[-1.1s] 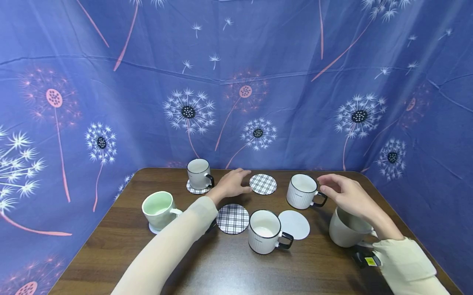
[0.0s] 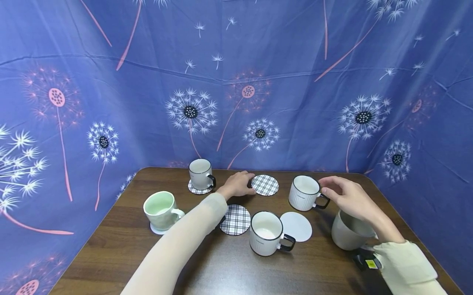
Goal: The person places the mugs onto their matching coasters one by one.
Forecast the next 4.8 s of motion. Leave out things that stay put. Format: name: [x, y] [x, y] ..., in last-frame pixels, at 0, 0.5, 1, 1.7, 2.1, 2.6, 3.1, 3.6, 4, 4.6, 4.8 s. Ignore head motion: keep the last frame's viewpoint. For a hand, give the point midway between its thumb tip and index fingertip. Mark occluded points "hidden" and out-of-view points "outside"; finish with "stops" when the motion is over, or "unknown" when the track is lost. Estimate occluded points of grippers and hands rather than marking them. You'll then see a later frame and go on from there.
white ribbed mug with black handle: [305, 193] [305, 193] [305, 193] [305, 193] [305, 193] [305, 193] [304, 193] [304, 193] [301, 192] [295, 187] [292, 184]
right hand: [326, 186] [327, 187] [327, 187] [331, 184] [330, 190] [328, 195] [328, 199] [327, 201] [324, 200] [318, 194] [314, 191]

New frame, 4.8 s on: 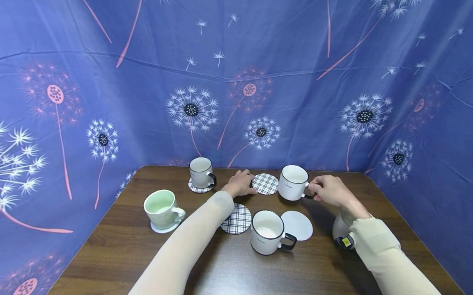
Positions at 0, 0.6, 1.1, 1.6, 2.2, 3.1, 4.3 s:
white ribbed mug with black handle: [293, 183] [285, 175] [277, 173] [273, 172] [269, 173] stops
right hand: [316, 190] [306, 182] [298, 179] [293, 177] [290, 176] stops

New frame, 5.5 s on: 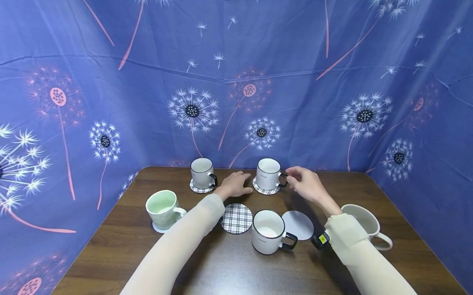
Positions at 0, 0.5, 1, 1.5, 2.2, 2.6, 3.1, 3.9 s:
left hand: [256, 183] [249, 183] [250, 187] [246, 194] [239, 205] [236, 211] [232, 214] [230, 219]
right hand: [293, 175] [294, 183] [298, 190] [300, 198] [301, 203] [301, 206] [301, 208] [300, 211]

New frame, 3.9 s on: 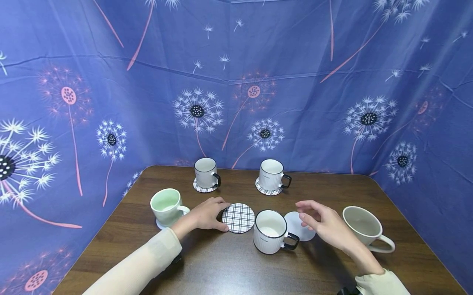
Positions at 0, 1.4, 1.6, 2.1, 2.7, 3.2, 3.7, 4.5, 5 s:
white mug with black rim and handle: [271, 232] [271, 232] [271, 232] [270, 231] [270, 231] [269, 231] [267, 227] [260, 216] [257, 210]
right hand: [303, 212] [296, 233] [295, 236] [295, 241] [297, 243] [296, 242] [293, 236] [286, 226] [280, 219]

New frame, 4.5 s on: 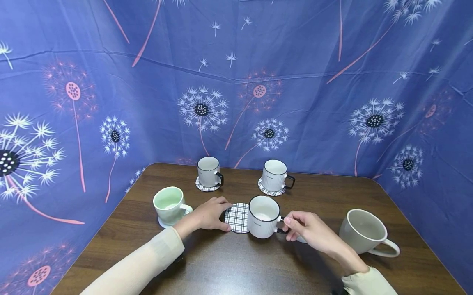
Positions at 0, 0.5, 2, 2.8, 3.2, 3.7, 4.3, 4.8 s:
white mug with black rim and handle: [264, 217] [260, 211] [243, 206] stops
left hand: [236, 219] [236, 219] [234, 219] [235, 218] [235, 219] [235, 219] [238, 213] [251, 194]
right hand: [290, 227] [284, 221] [265, 214] [264, 216] [264, 216] [266, 214] [285, 207] [313, 205]

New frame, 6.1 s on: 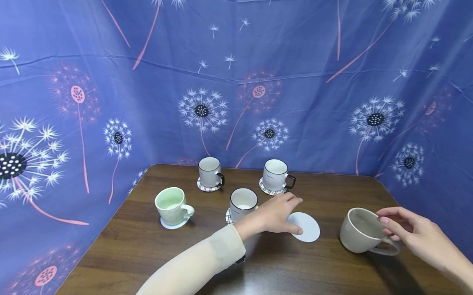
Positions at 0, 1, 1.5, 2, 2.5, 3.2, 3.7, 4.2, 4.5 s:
large beige mug: [363, 230] [363, 230] [363, 230] [363, 230] [364, 230] [363, 230] [357, 224] [341, 217] [330, 213]
left hand: [307, 216] [306, 228] [302, 229] stops
right hand: [386, 221] [399, 228] [401, 234] [398, 239] [395, 244] [396, 249] [389, 242] [372, 234] [358, 229]

